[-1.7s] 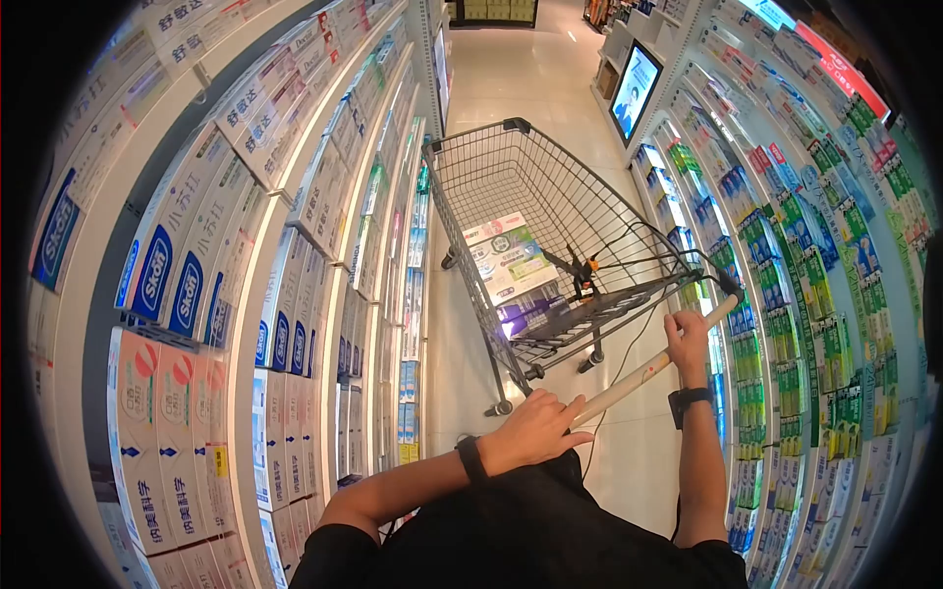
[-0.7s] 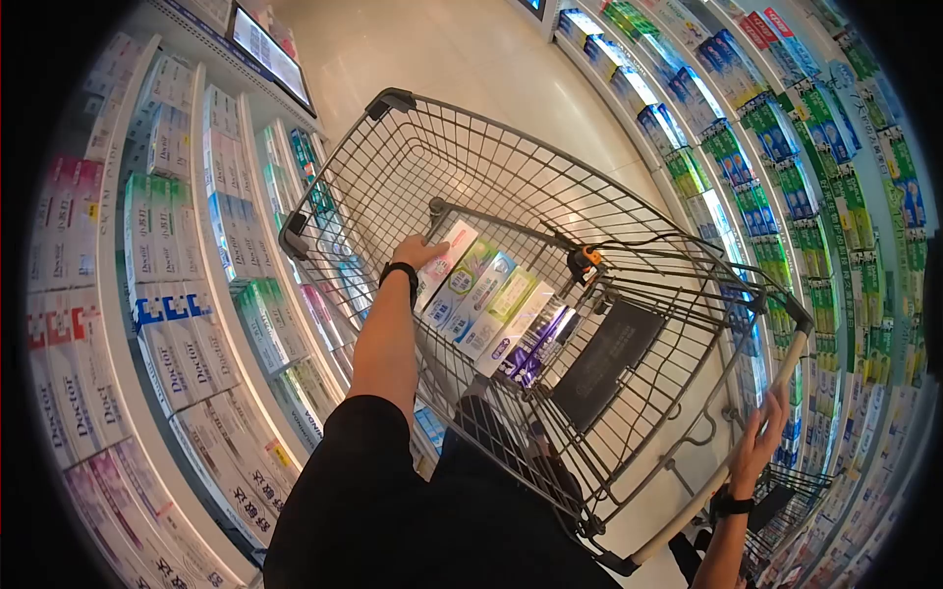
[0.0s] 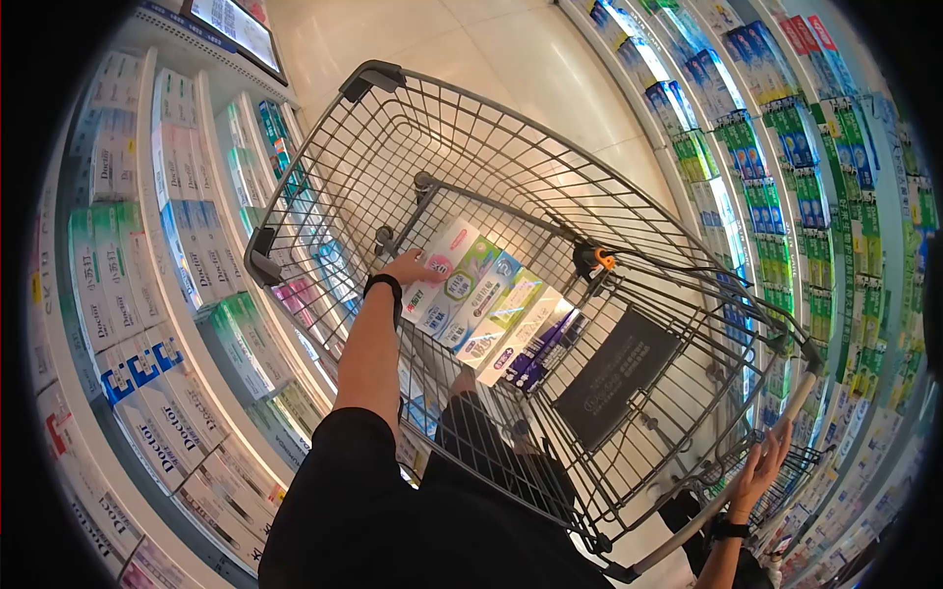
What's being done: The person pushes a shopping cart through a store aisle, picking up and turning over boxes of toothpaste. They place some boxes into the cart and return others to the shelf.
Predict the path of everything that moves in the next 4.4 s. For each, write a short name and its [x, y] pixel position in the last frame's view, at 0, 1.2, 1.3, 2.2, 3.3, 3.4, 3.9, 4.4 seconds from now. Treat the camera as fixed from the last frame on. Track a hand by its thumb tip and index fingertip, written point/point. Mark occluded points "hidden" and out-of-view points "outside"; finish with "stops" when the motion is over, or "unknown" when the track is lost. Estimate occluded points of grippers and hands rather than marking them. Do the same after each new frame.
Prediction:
wire shopping cart: [523, 302] [579, 402] [578, 411] [565, 542] outside stops
white and pink toothpaste box: [439, 268] outside outside outside outside outside outside outside
left hand: [442, 280]/[424, 258] outside outside outside outside outside outside outside
right hand: [762, 446]/[767, 431] [736, 491]/[725, 481] [728, 499]/[720, 486] [682, 584]/[684, 564] outside outside outside outside

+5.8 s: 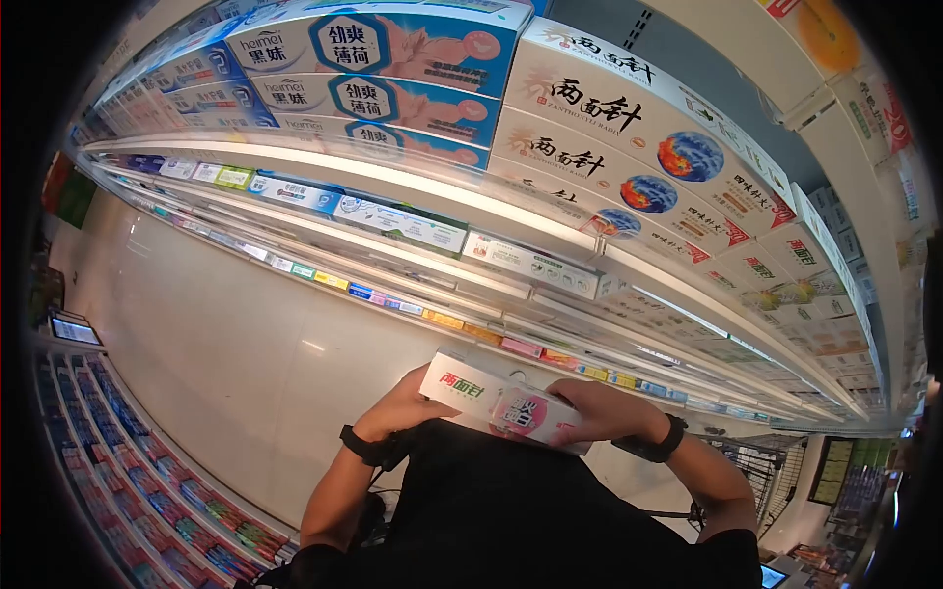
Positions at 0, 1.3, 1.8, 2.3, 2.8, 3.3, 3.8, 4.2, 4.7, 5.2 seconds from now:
white and pink toothpaste box: [504, 402] [525, 259] [525, 259] [526, 258] [527, 259] [525, 257] [524, 256] [526, 257] [538, 261] [538, 261]
white and pink toothpaste box: hidden hidden [474, 396] [474, 395] [473, 396] [475, 394] [477, 395] [476, 396] [467, 362] [516, 297]
right hand: [553, 439]/[554, 400] [561, 289]/[575, 264] [564, 282]/[577, 274] [565, 285]/[579, 270] [566, 286]/[581, 273] [563, 283]/[579, 266] [563, 281]/[578, 267] [566, 287]/[580, 272] [555, 315]/[567, 280] [587, 329]/[592, 297]

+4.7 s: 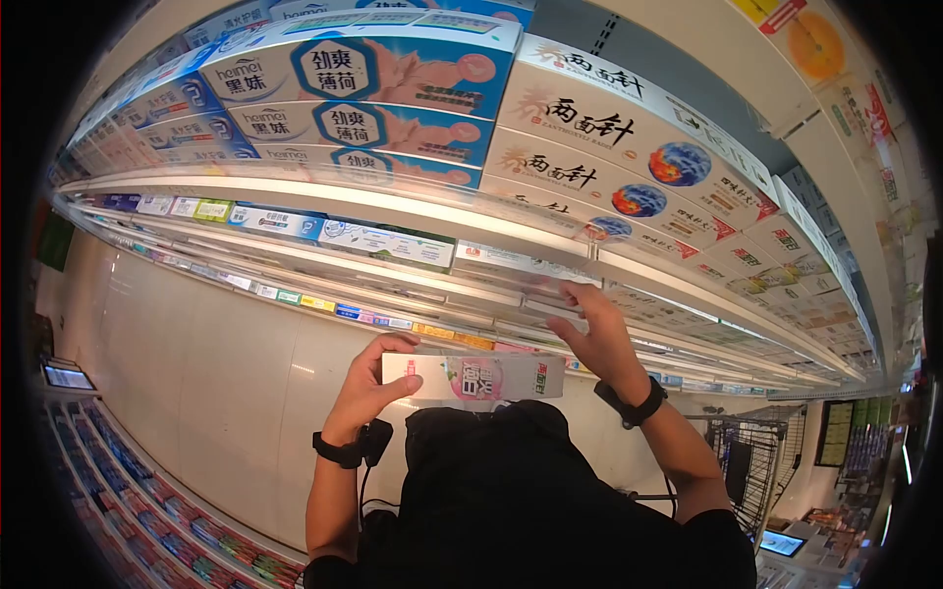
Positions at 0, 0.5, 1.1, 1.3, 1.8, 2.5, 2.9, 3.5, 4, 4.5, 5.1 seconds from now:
white and pink toothpaste box: [473, 377] [513, 308] [523, 309] [522, 340] [525, 330] [519, 275] [523, 267] stops
left hand: [422, 382]/[414, 353] [449, 294]/[443, 267] [424, 295]/[435, 281] [412, 316]/[434, 310] [425, 338]/[424, 296] [438, 285]/[435, 241] [447, 261]/[441, 234] [454, 258]/[451, 234] [468, 261]/[451, 249] [469, 263]/[456, 247] [468, 265]/[459, 247]
right hand: [553, 321]/[560, 286] [584, 332]/[585, 299] [591, 336]/[598, 294] [618, 331]/[599, 313] [611, 358]/[622, 298] [588, 306]/[607, 276] [589, 301]/[602, 281] [585, 309]/[611, 281] [573, 324]/[598, 294] [572, 320]/[594, 294] [566, 314]/[603, 288]

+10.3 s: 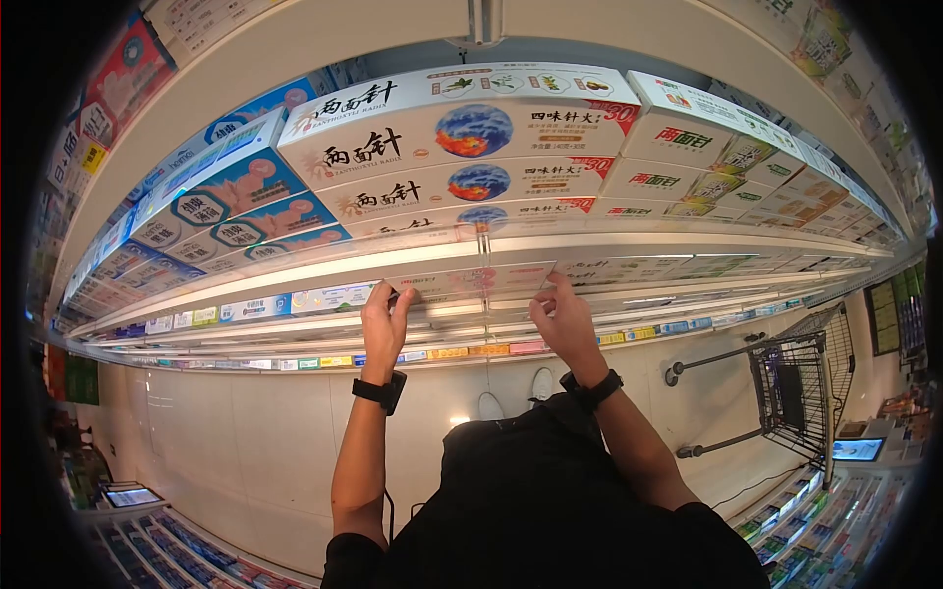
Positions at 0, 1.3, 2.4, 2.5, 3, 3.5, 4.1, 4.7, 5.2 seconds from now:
wire shopping cart: [800, 387] [800, 387] [800, 387] [800, 387] [800, 387] [808, 380] [799, 386] [769, 402] [736, 416]
left hand: [409, 292]/[404, 287] [402, 305]/[389, 288] [468, 396]/[464, 379] [478, 404]/[474, 388] [469, 425]/[464, 427] [541, 428]/[534, 424] [562, 402]/[555, 398] [489, 408]/[484, 399] [438, 444]/[437, 432]
right hand: [535, 304]/[548, 280] [537, 311]/[547, 284] [536, 318]/[539, 305] [534, 338]/[535, 325] [690, 393]/[696, 380] [816, 408]/[827, 405] [809, 396]/[813, 407] [757, 427]/[765, 439] [694, 461]/[705, 473]

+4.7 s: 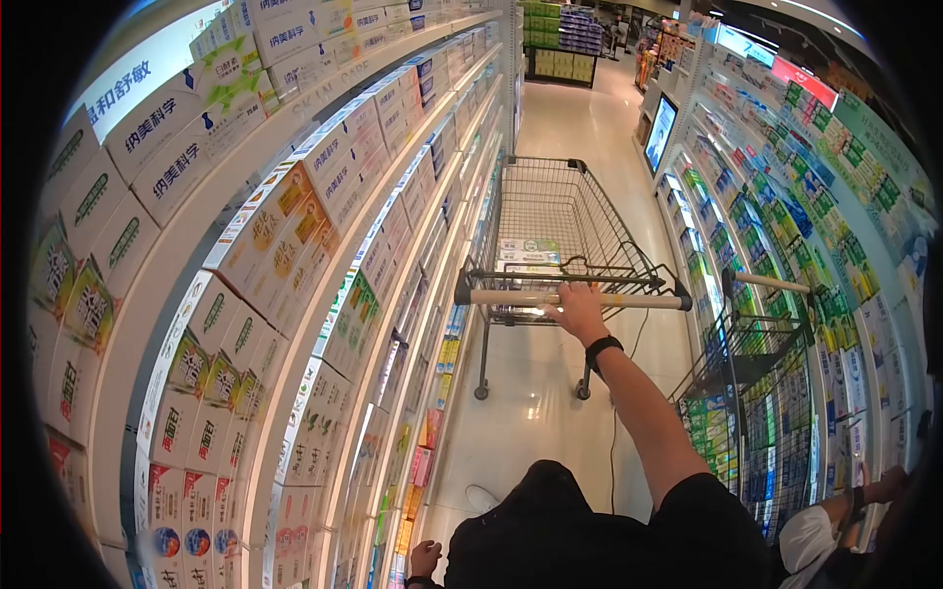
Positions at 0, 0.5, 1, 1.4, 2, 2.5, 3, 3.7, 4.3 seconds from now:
wire shopping cart: [557, 247] [552, 298] [546, 353] [540, 425] [522, 546] outside outside outside outside
left hand: [438, 545]/[433, 543] outside outside outside outside outside unknown
right hand: [541, 308]/[562, 297] [529, 411]/[550, 398] [511, 514]/[537, 501] outside outside outside unknown

